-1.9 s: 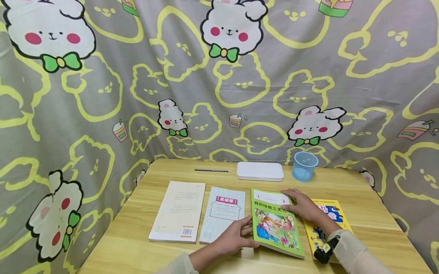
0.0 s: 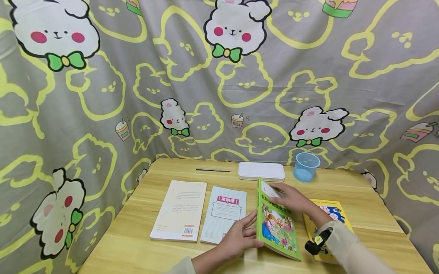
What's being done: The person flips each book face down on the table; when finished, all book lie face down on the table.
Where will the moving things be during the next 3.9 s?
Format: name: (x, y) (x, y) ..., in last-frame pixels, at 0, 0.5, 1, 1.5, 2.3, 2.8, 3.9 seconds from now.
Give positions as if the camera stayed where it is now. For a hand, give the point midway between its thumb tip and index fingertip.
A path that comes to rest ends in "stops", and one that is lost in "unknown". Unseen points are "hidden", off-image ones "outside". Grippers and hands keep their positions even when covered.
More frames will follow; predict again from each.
green book: (276, 218) (270, 214) (261, 213) (260, 213) (265, 213) (267, 213) (272, 217)
left hand: (261, 227) (261, 222) (260, 219) (263, 222) (273, 225) (276, 230) (281, 240)
right hand: (270, 192) (263, 182) (261, 178) (262, 178) (267, 177) (273, 179) (287, 187)

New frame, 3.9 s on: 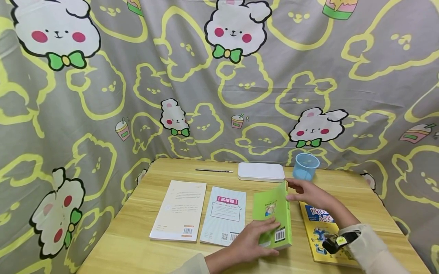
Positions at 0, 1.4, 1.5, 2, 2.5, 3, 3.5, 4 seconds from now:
left hand: (281, 240) (285, 248) (285, 250) (281, 250) (277, 250) unknown
right hand: (287, 188) (292, 202) (292, 203) (291, 204) (292, 203) (291, 203) (293, 202) (308, 202)

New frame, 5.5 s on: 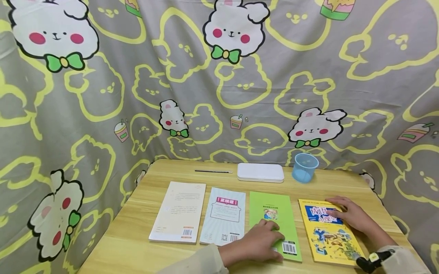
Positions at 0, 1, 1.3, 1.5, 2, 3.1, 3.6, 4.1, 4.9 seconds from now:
left hand: (287, 253) (316, 249) (321, 250) (322, 250) (321, 249) (325, 245) (328, 245) (331, 242) (336, 237)
right hand: (328, 207) (329, 207) (329, 207) (329, 207) (328, 207) (328, 207) (324, 204) (311, 194) (310, 186)

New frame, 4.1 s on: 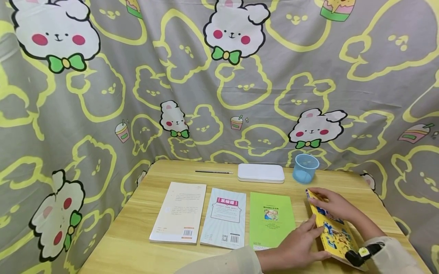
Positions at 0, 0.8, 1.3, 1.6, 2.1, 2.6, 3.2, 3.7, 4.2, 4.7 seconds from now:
yellow book: (332, 227) (326, 224) (321, 222) (319, 222) (320, 221) (324, 221) (329, 223) (329, 224) (329, 227) (328, 230)
left hand: (331, 243) (336, 238) (336, 235) (338, 236) (333, 238) (336, 239) (342, 244) (341, 247) (334, 254) (330, 256)
right hand: (311, 195) (311, 187) (314, 185) (316, 186) (322, 186) (325, 187) (334, 191) (340, 194) (341, 198) (340, 204)

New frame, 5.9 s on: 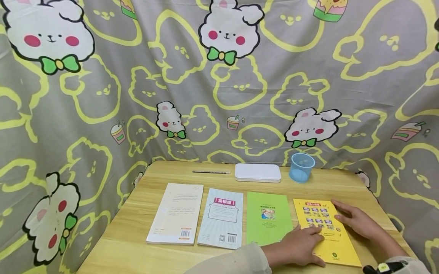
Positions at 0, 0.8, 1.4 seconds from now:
left hand: (329, 255) (326, 250) (286, 226)

